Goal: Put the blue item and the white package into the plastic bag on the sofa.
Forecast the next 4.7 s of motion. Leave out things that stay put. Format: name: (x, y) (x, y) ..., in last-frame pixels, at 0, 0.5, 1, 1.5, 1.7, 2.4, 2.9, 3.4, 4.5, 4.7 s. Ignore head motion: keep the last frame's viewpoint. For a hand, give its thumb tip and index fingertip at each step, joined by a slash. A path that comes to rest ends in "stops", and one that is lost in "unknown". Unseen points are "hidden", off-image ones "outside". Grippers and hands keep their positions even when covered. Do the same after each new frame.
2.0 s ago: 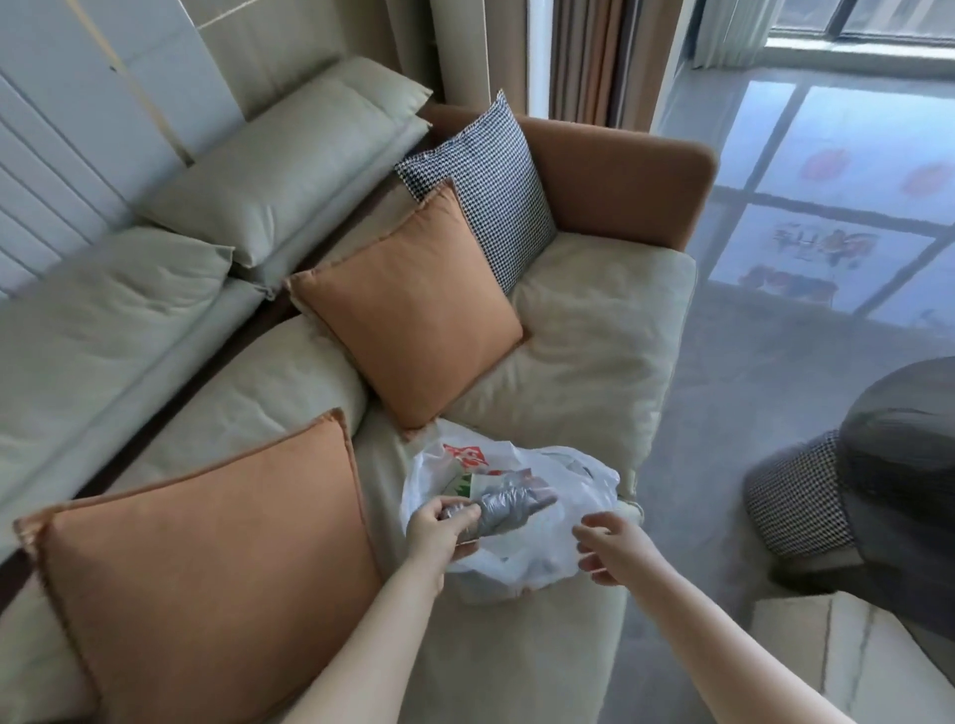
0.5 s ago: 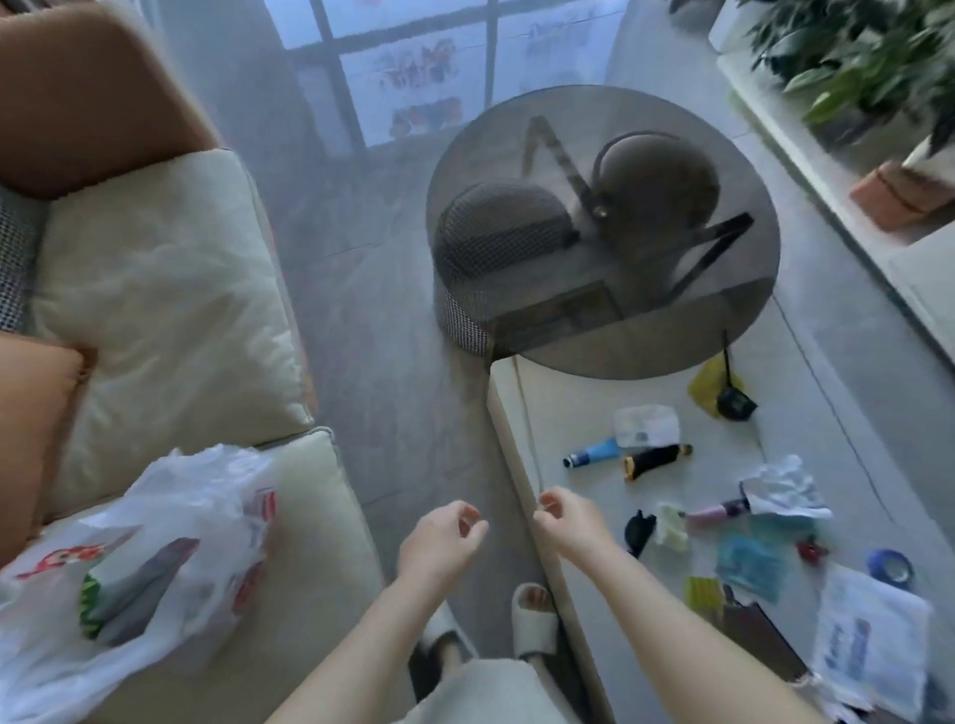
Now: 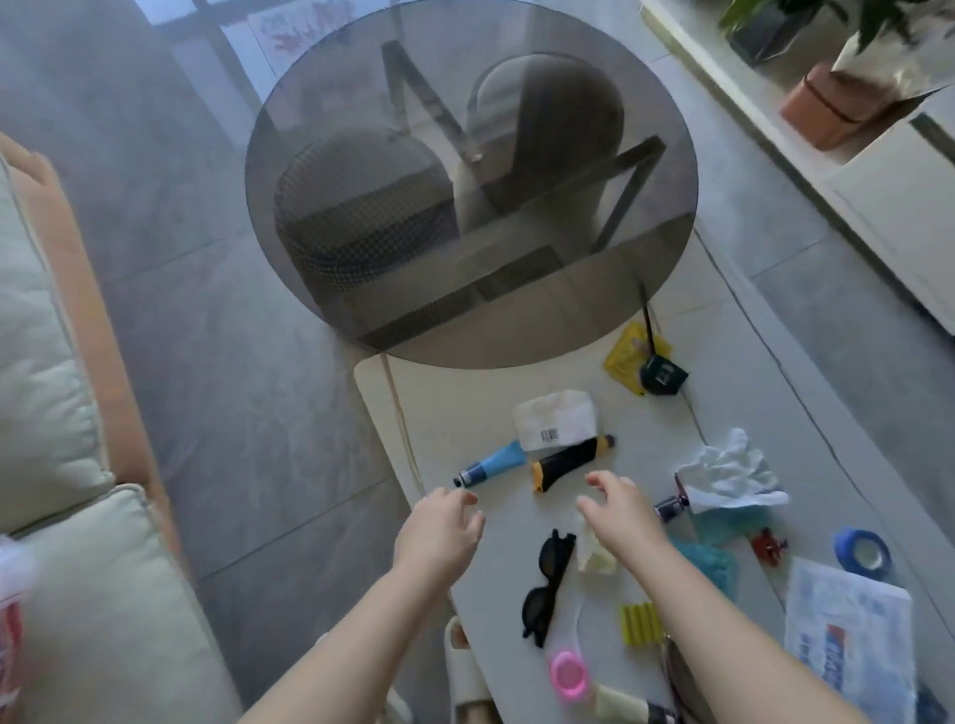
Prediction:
blue tube: (492, 464) (502, 460) (415, 496) (48, 627) outside outside outside stops
white package: (555, 419) (553, 421) (507, 449) (175, 562) outside outside stops
black sunglasses: (548, 587) (548, 587) (548, 587) (548, 587) (548, 587) (548, 587) (548, 587) (548, 587) (560, 558) (549, 560)
left hand: (478, 499)/(476, 489) (487, 469)/(474, 446) (407, 508)/(399, 513) outside/(11, 652) outside outside outside (240, 709)/(244, 678) (560, 582)/(542, 536) (531, 582)/(528, 545)
right hand: (580, 494)/(585, 476) (563, 419)/(597, 388) (520, 438)/(521, 429) (141, 581)/(124, 564) outside outside outside (330, 663)/(348, 619) (589, 539)/(625, 533) (613, 551)/(622, 538)

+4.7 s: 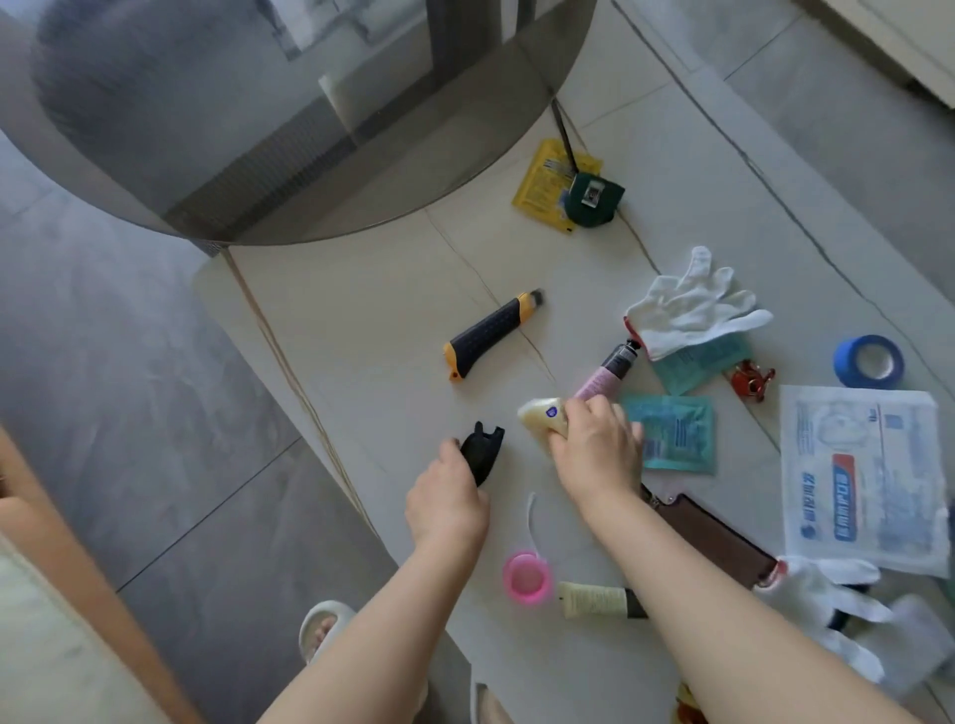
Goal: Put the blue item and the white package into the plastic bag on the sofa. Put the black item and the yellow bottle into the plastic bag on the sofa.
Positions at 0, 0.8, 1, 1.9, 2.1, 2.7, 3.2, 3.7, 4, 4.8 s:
black sunglasses: (477, 455) (428, 451) (337, 511) outside outside outside outside stops
pale yellow packet: (546, 418) (509, 422) (419, 442) outside outside outside outside stops
pink tube with black cap: (606, 376) (504, 390) (400, 402) outside hidden hidden hidden hidden hidden hidden
pink tape roll: (527, 578) (527, 578) (527, 578) (527, 578) (527, 578) (527, 578) (527, 578) (527, 578) (527, 578) (526, 552)
cream tube with black cap: (601, 600) (601, 600) (601, 600) (601, 600) (601, 600) (601, 600) (601, 600) (601, 600) (601, 600) (617, 578)
left hand: (461, 486)/(455, 445) (416, 479)/(413, 456) (304, 499)/(313, 495) outside outside outside outside outside outside/(479, 721) (521, 553)/(512, 547)
right hand: (556, 426)/(568, 409) (515, 436)/(530, 425) (394, 465)/(424, 451) outside outside outside outside outside outside/(667, 688) (623, 612)/(632, 581)

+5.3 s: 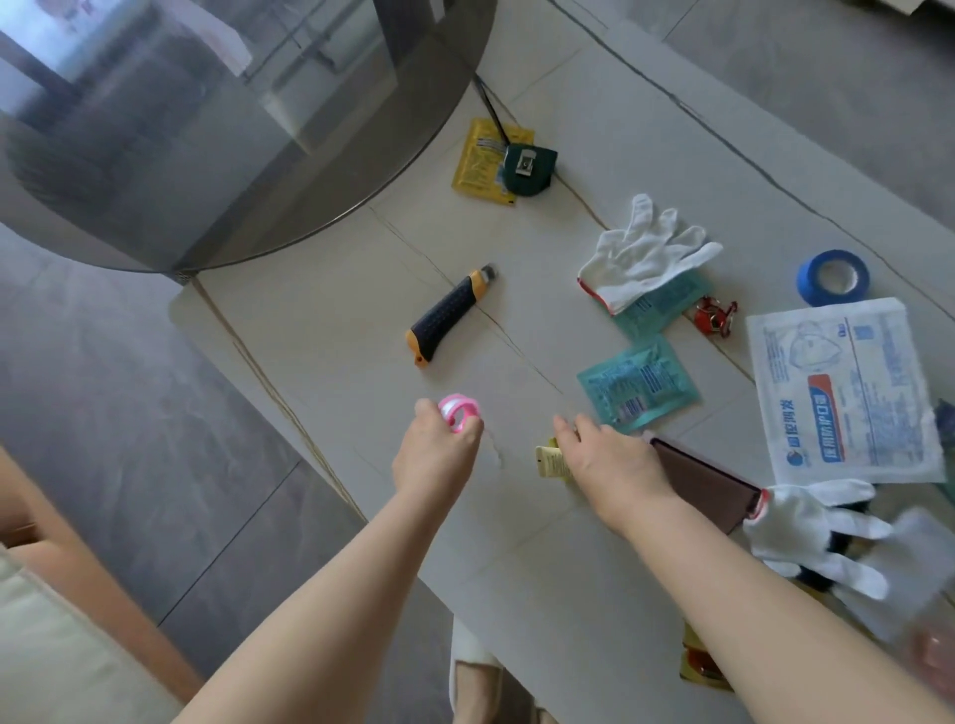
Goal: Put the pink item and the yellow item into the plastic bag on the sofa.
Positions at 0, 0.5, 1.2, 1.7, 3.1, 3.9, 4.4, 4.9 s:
pink tape roll: (458, 413) (455, 301) (472, 459) (146, 700) outside outside outside hidden
black and yellow utility knife: (449, 315) (465, 290) (439, 436) (88, 704) outside outside stops
cream tube with black cap: (557, 463) (552, 432) (566, 472) (277, 635) outside outside stops
yellow battery pack: (561, 445) (541, 430) (546, 487) (250, 638) outside outside stops
left hand: (464, 412)/(444, 420) (442, 311)/(430, 263) (451, 459)/(433, 450) outside/(73, 708) outside outside outside outside
right hand: (603, 464)/(561, 400) (572, 437)/(570, 409) (546, 496)/(570, 479) (200, 706)/(200, 651) outside outside outside outside

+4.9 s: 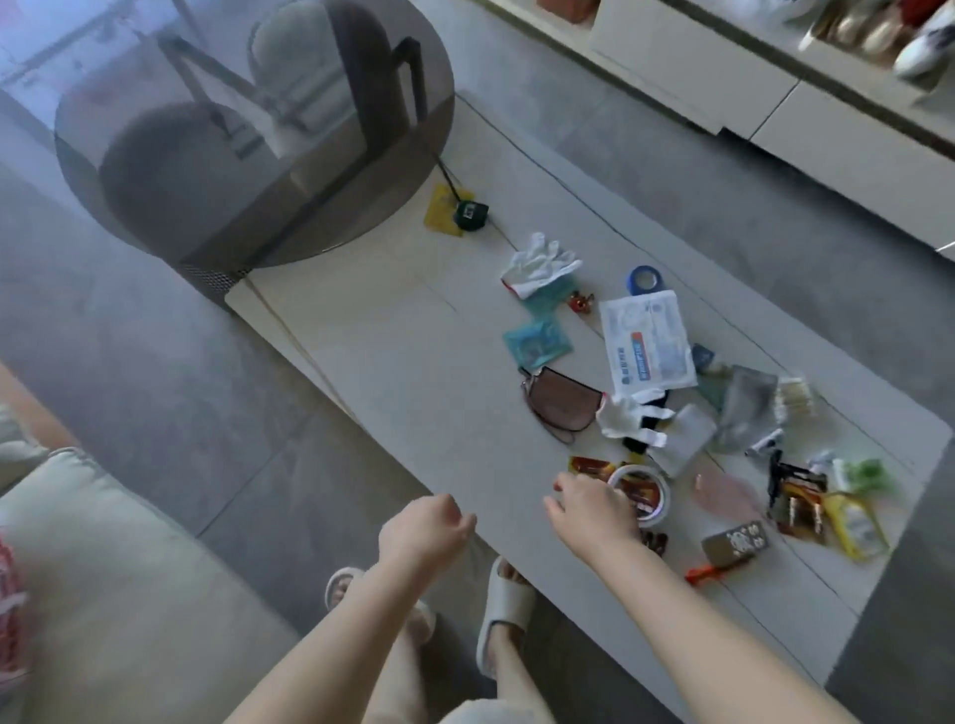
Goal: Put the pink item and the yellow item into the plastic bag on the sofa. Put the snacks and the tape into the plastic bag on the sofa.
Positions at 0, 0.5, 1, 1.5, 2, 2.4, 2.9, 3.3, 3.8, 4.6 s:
red and gold blister pack: (589, 472) (589, 472) (606, 485) (606, 487) (632, 466) (614, 436) (396, 432) outside hidden outside
red and gold blister pack: (637, 493) (637, 493) (637, 493) (637, 493) (622, 505) (588, 471) (421, 449) (79, 609) outside outside
white tape roll: (637, 494) (639, 495) (627, 508) (640, 519) (623, 510) (604, 475) (508, 432) (237, 483) outside outside
left hand: (469, 507)/(455, 524) (577, 485)/(566, 469) (591, 489)/(604, 450) (586, 488)/(578, 470) (632, 486)/(624, 482) (611, 465)/(587, 443) (408, 415)/(395, 418) outside outside outside
right hand: (550, 486)/(558, 483) (648, 506)/(666, 484) (663, 504)/(668, 493) (672, 511)/(667, 507) (648, 502)/(644, 494) (636, 477)/(632, 465) (529, 422)/(534, 409) (218, 478)/(217, 446) outside outside

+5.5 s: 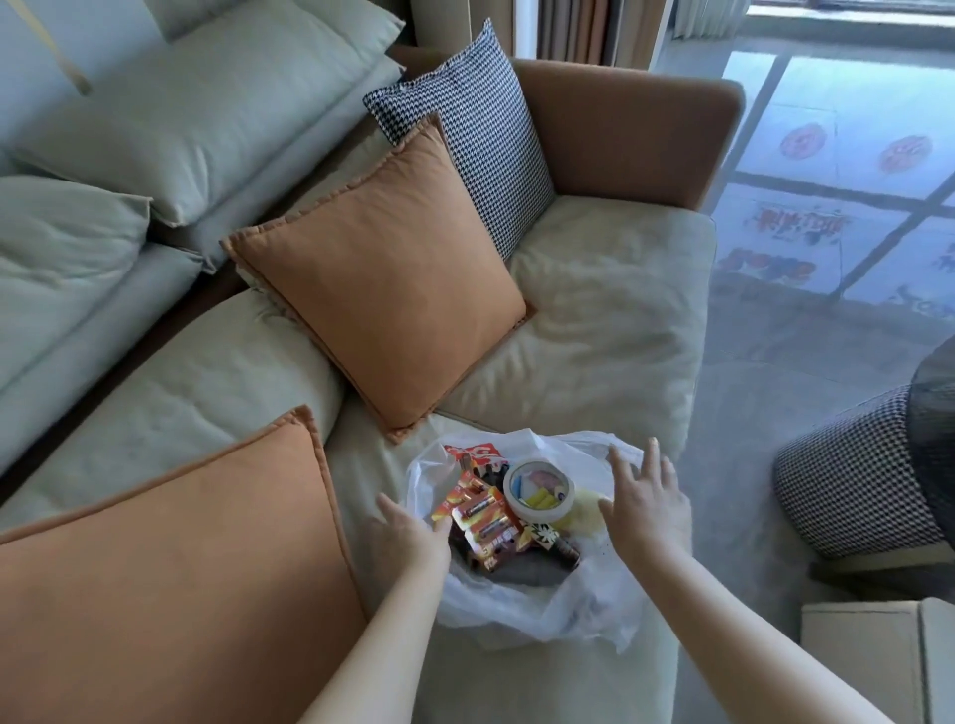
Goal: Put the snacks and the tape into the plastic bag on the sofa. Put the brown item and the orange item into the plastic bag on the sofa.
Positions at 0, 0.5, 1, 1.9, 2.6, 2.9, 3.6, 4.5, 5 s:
white plastic bag: (525, 533) (546, 545) (557, 611) stops
left hand: (441, 513)/(377, 496) (421, 549)/(420, 527) (430, 600)/(407, 520) outside outside outside outside outside outside
right hand: (612, 493)/(616, 444) (686, 510)/(663, 475) (690, 590)/(664, 523) outside outside unknown

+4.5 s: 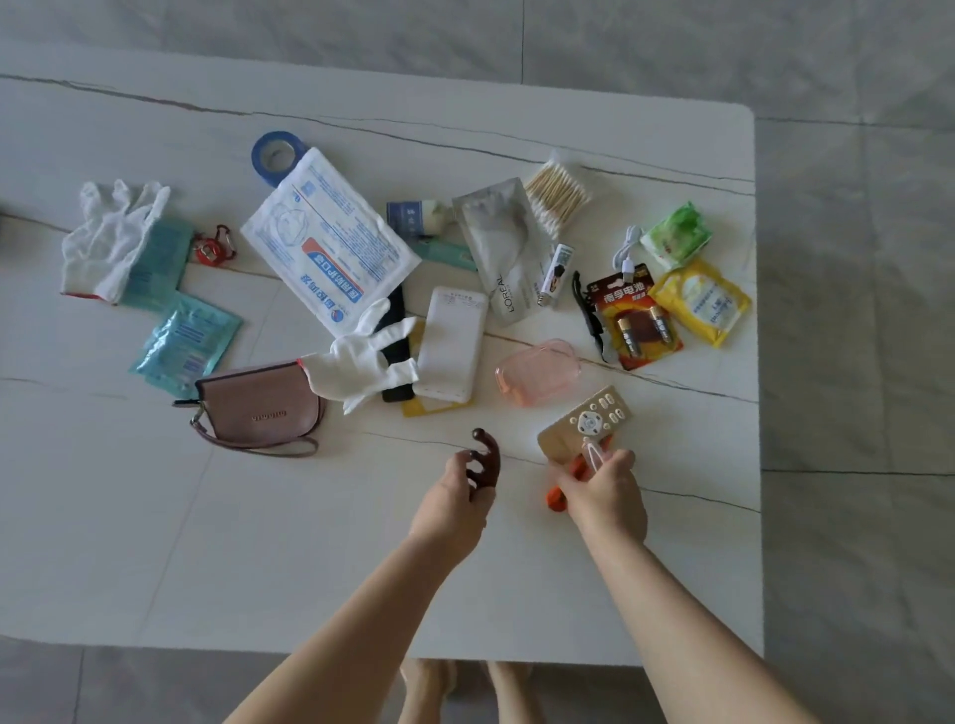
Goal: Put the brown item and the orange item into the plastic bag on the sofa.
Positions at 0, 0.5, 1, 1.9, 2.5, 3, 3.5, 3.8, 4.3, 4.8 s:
brown massage comb: (483, 460) (576, 419) (573, 448) outside hidden hidden hidden outside hidden hidden
gold remote control: (583, 424) (578, 407) (573, 425) outside hidden hidden outside hidden hidden hidden
orange box cutter: (567, 482) (630, 452) (614, 461) (90, 655) hidden hidden outside outside hidden hidden
small clear plastic case: (594, 455) (629, 471) (629, 469) (78, 677) hidden hidden outside hidden hidden hidden
left hand: (487, 487)/(477, 457) (581, 442)/(550, 422) (563, 471)/(541, 418) outside unknown
right hand: (553, 460)/(600, 467) (618, 477)/(625, 479) (610, 477)/(613, 477) outside/(17, 720) unknown

